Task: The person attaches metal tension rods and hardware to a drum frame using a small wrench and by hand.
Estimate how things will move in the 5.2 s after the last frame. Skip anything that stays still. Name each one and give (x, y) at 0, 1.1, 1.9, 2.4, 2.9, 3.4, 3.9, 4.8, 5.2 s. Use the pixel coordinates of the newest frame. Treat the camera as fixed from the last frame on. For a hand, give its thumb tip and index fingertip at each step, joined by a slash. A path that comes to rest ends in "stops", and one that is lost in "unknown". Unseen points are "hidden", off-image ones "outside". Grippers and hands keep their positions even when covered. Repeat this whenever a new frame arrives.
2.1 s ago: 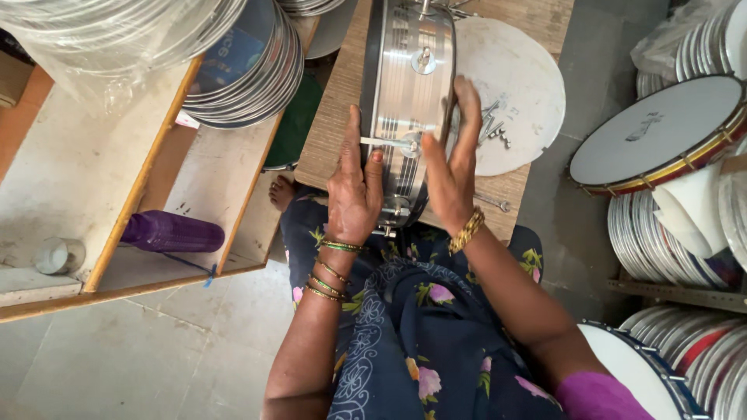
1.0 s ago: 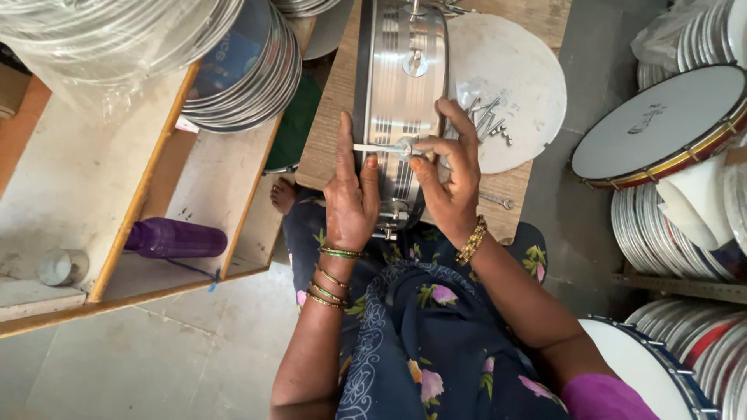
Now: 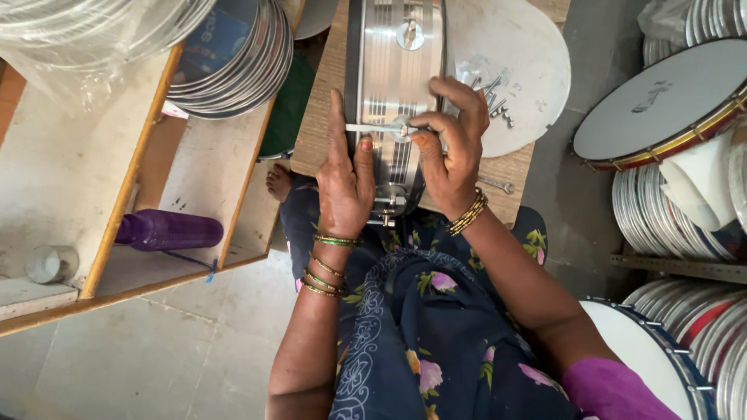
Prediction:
steel drum frame: (396, 93) (394, 92) (383, 102) (395, 98) (414, 83) (410, 94) (404, 105) (394, 131) (389, 131)
hooked metal tension rod: (373, 128) (373, 130) (358, 160) (366, 169) (392, 164) (380, 168) (371, 174) (367, 183) (364, 181)
left hand: (364, 140)/(329, 92) (363, 139)/(328, 98) (346, 105)/(310, 63) (351, 92)/(339, 68) (381, 90)/(366, 66) (377, 93)/(365, 62) (378, 98)/(365, 63) (372, 110)/(356, 71) (371, 108)/(352, 67)
right hand: (409, 134)/(418, 124) (403, 136)/(412, 124) (376, 160)/(387, 146) (474, 150)/(480, 137) (489, 118)/(484, 114) (492, 101)/(494, 99) (465, 20)/(467, 21) (363, 70)/(346, 36) (368, 83)/(359, 54)

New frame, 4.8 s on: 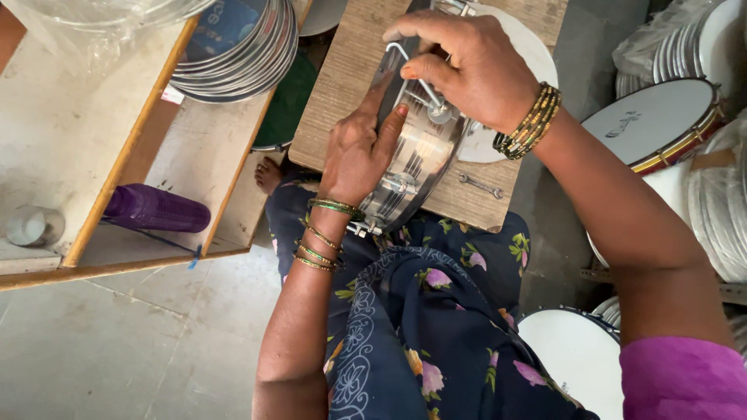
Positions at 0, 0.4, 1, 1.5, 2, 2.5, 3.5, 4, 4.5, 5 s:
steel drum frame: (420, 131) (415, 130) (416, 116) (419, 111) (421, 105) (401, 107) (399, 113) stops
hooked metal tension rod: (416, 72) (411, 76) (407, 85) (400, 85) (400, 85) (385, 84) (384, 97) (387, 99) stops
small metal nut: hidden hidden hidden hidden (499, 147) (477, 109) (431, 99) (436, 102) (433, 101) (440, 104)
left hand: (403, 108)/(388, 69) (401, 106)/(385, 65) (387, 110)/(366, 56) (388, 101)/(365, 52) (388, 102)/(363, 52) (370, 108)/(341, 60) (371, 122)/(333, 76) (375, 125)/(335, 78) (375, 124)/(334, 78) (378, 127)/(342, 78)
right hand: (401, 68)/(389, 33) (403, 81)/(397, 52) (482, 46)/(481, 37) (512, 140)/(511, 136) (496, 150)/(504, 148) (483, 119)/(483, 102) (432, 103)/(429, 89) (435, 100)/(433, 96) (420, 108)/(429, 93) (436, 104)/(438, 92)

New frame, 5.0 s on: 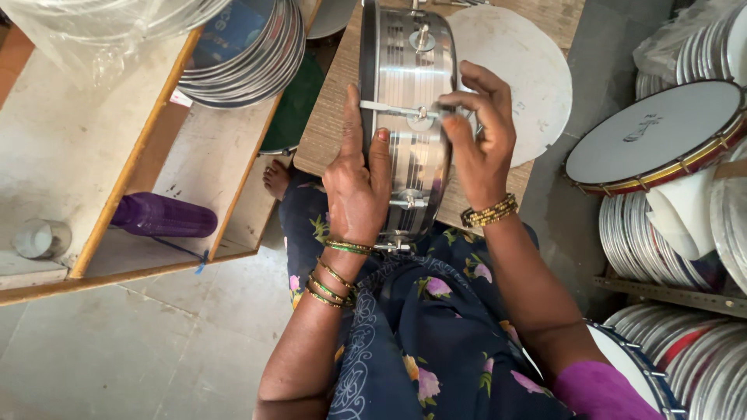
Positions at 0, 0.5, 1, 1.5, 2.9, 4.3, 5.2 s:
hooked metal tension rod: (399, 202) (398, 203) (397, 202) (393, 199) (394, 195) (390, 182) (388, 176)
hooked metal tension rod: (394, 110) (394, 109) (391, 108) (391, 108) (386, 105) (379, 91) (380, 85)
small metal nut: (445, 113) (445, 115) (441, 113) (436, 113) (431, 101) (422, 88) (425, 83)
left hand: (382, 136)/(345, 87) (380, 137)/(347, 88) (377, 134)/(344, 88) (372, 131)/(337, 87) (370, 128)/(341, 85) (362, 110)/(328, 66) (362, 101)/(333, 57)
right hand: (441, 113)/(443, 100) (439, 120)/(445, 108) (435, 111)/(442, 107) (434, 116)/(437, 105) (427, 104)/(431, 94) (430, 95)/(423, 81) (430, 86)/(426, 71)

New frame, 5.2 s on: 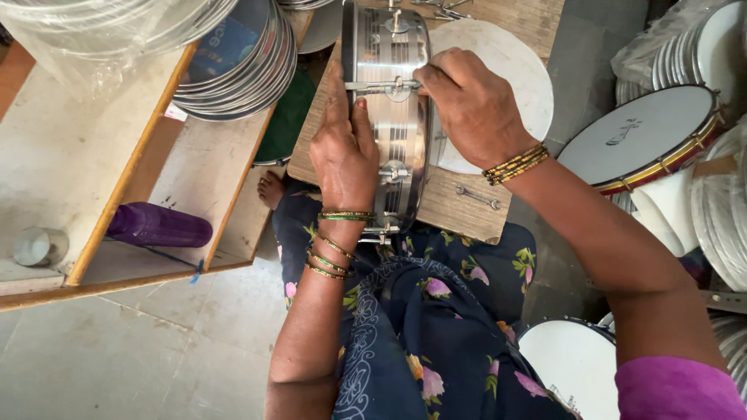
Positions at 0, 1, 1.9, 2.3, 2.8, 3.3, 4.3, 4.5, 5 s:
steel drum frame: (391, 114) (392, 113) (405, 125) stops
hooked metal tension rod: (385, 173) (387, 168) (396, 176) (400, 175) (395, 183) (393, 182) (393, 186) stops
hooked metal tension rod: (376, 86) (376, 81) (390, 85) (394, 84) (387, 93) (386, 93) (386, 96) stops
small metal nut: (418, 84) (419, 79) (465, 79) (454, 84) (437, 93) (437, 92) (437, 94) stops
left hand: (360, 102)/(332, 61) (363, 98)/(335, 68) (377, 102)/(352, 74) (379, 101)/(353, 77) (373, 112)/(345, 84) (372, 111)/(343, 81) (374, 115)/(344, 85) stops
right hand: (423, 87)/(419, 73) (429, 88)/(419, 74) (472, 84)/(471, 76) (457, 87)/(456, 70) (435, 98)/(437, 81) (434, 96)/(436, 82) (433, 97)/(433, 87) (434, 94)/(433, 89) (427, 101)/(430, 91)

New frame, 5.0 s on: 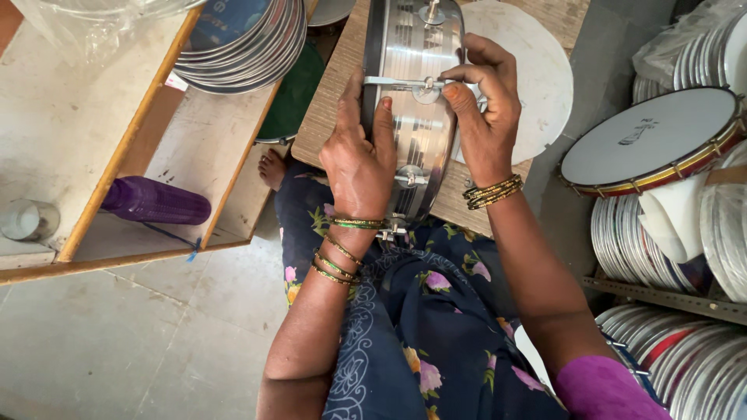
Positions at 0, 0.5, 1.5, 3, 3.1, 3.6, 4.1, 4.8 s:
hooked metal tension rod: (402, 178) (401, 177) (399, 184) (398, 191) stops
hooked metal tension rod: (398, 83) (397, 82) (400, 93) (401, 98) (400, 98) (406, 103) stops
small metal nut: (449, 83) (448, 84) (446, 96) (447, 103) (444, 104) (445, 114) stops
left hand: (384, 102)/(354, 68) (384, 103)/(352, 68) (384, 112)/(354, 76) (384, 119)/(356, 74) (385, 119)/(357, 72) stops
right hand: (443, 86)/(446, 75) (440, 85)/(449, 77) (444, 93)/(446, 85) (449, 112)/(452, 97) (442, 106)/(447, 100) (485, 119)/(456, 97) (487, 116)/(451, 98) (473, 113)/(442, 112)

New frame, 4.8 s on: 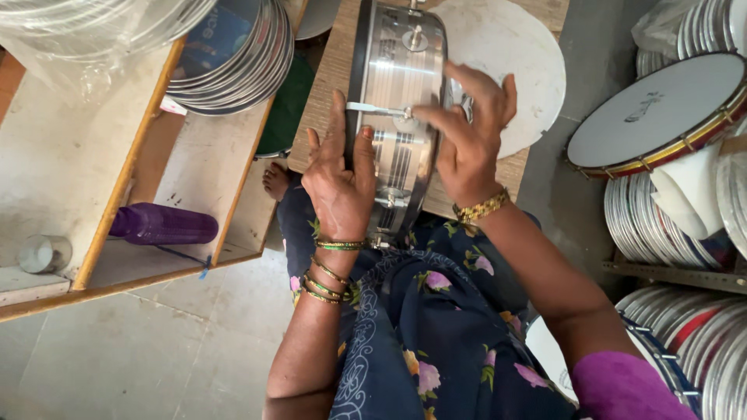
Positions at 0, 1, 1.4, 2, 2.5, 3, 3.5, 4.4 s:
steel drum frame: (396, 120) (395, 121) (394, 121) (396, 120) (395, 112) (392, 111) (383, 127) (380, 134)
small metal nut: (419, 113) (419, 116) (416, 117) (420, 114) (426, 111) (415, 109) (407, 101) (404, 109)
right hand: (450, 112)/(418, 114) (449, 113)/(420, 117) (442, 111)/(425, 101) (418, 120)/(423, 115) (422, 113)/(426, 107) (413, 117)/(418, 105) (407, 104)/(412, 92) (397, 117)/(404, 99)

